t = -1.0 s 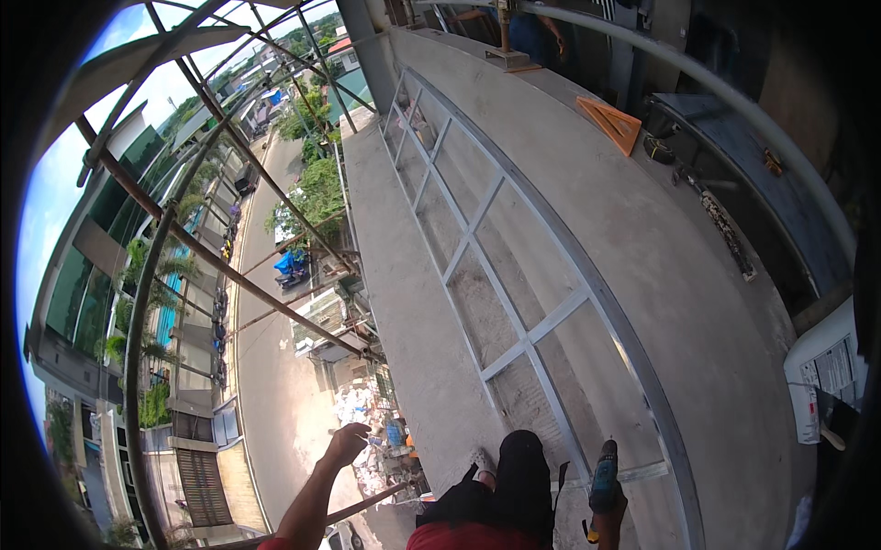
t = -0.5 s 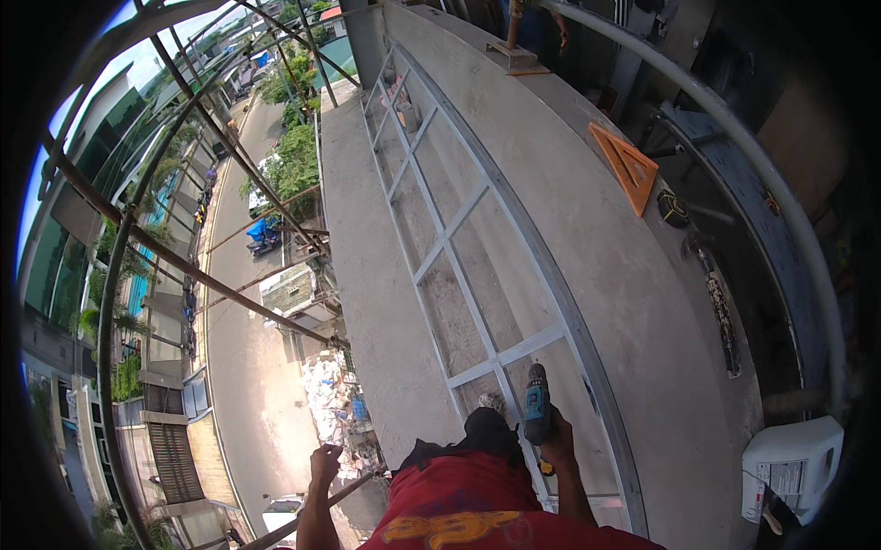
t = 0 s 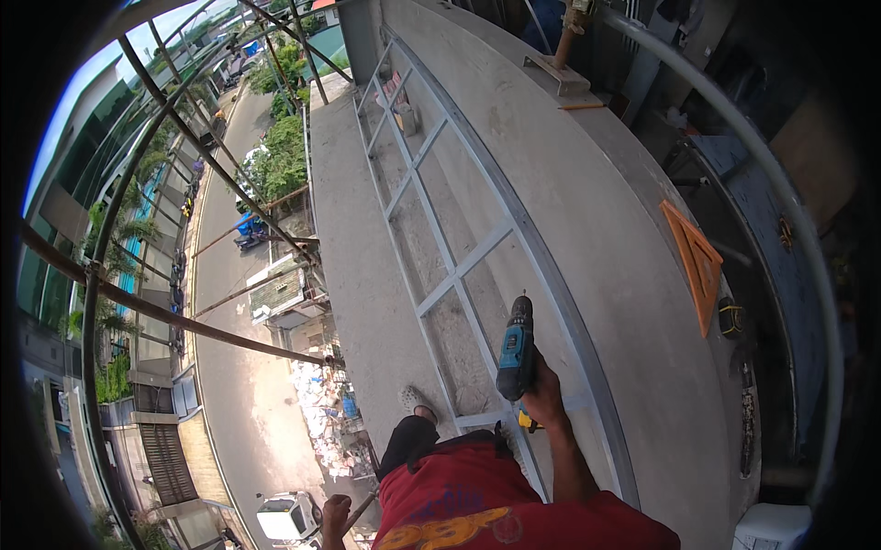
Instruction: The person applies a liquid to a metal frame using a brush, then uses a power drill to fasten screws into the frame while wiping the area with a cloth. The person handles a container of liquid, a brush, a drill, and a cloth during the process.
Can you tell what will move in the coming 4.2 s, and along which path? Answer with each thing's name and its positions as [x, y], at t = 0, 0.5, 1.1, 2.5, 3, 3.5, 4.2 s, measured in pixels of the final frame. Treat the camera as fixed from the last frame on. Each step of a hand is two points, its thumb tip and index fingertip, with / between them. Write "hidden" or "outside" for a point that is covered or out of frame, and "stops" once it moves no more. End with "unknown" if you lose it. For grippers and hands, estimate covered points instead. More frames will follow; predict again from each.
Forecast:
teal cordless drill: [516, 359] [450, 69] [491, 40] [508, 36] [508, 36] [508, 36] hidden
left hand: [348, 501]/[347, 500] [306, 430]/[308, 430] [325, 372]/[327, 375] [346, 302]/[349, 303] [509, 399]/[547, 396] [601, 545]/[636, 548] outside
right hand: [509, 377]/[522, 341] [433, 78]/[451, 68] [501, 44]/[495, 36] [704, 308]/[717, 306] unknown

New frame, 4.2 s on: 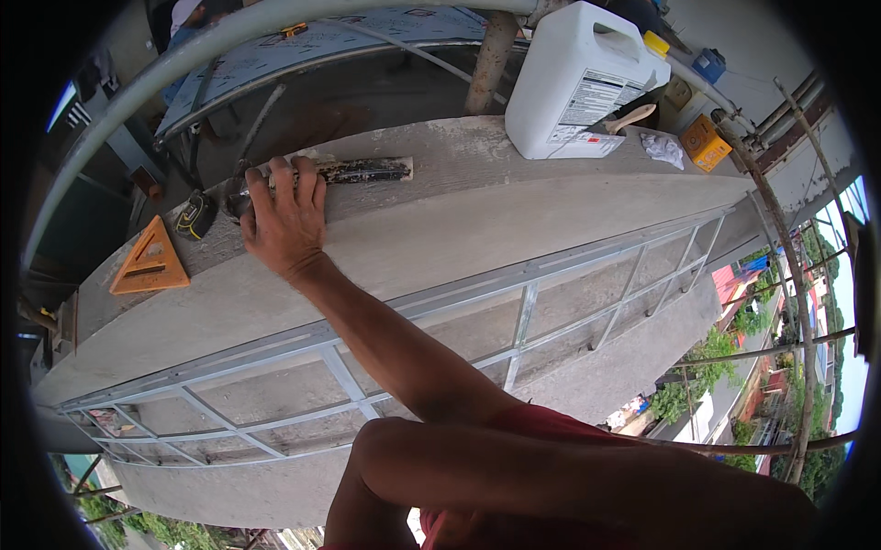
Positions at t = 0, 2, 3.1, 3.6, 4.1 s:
white plastic jug with yellow cap: [578, 85] [578, 322] [542, 418] [568, 415] [567, 419]
wooden-handled paintbrush: [626, 120] [621, 282] [544, 359] [570, 367] [557, 371]
left hand: [539, 408]/[556, 384] [646, 334]/[648, 276] [589, 436]/[573, 443] [608, 434]/[596, 442] [611, 437]/[602, 442]
right hand: [257, 209]/[255, 172] [619, 128]/[616, 124] [587, 338]/[560, 308] [577, 344]/[573, 332] [585, 355]/[581, 352]

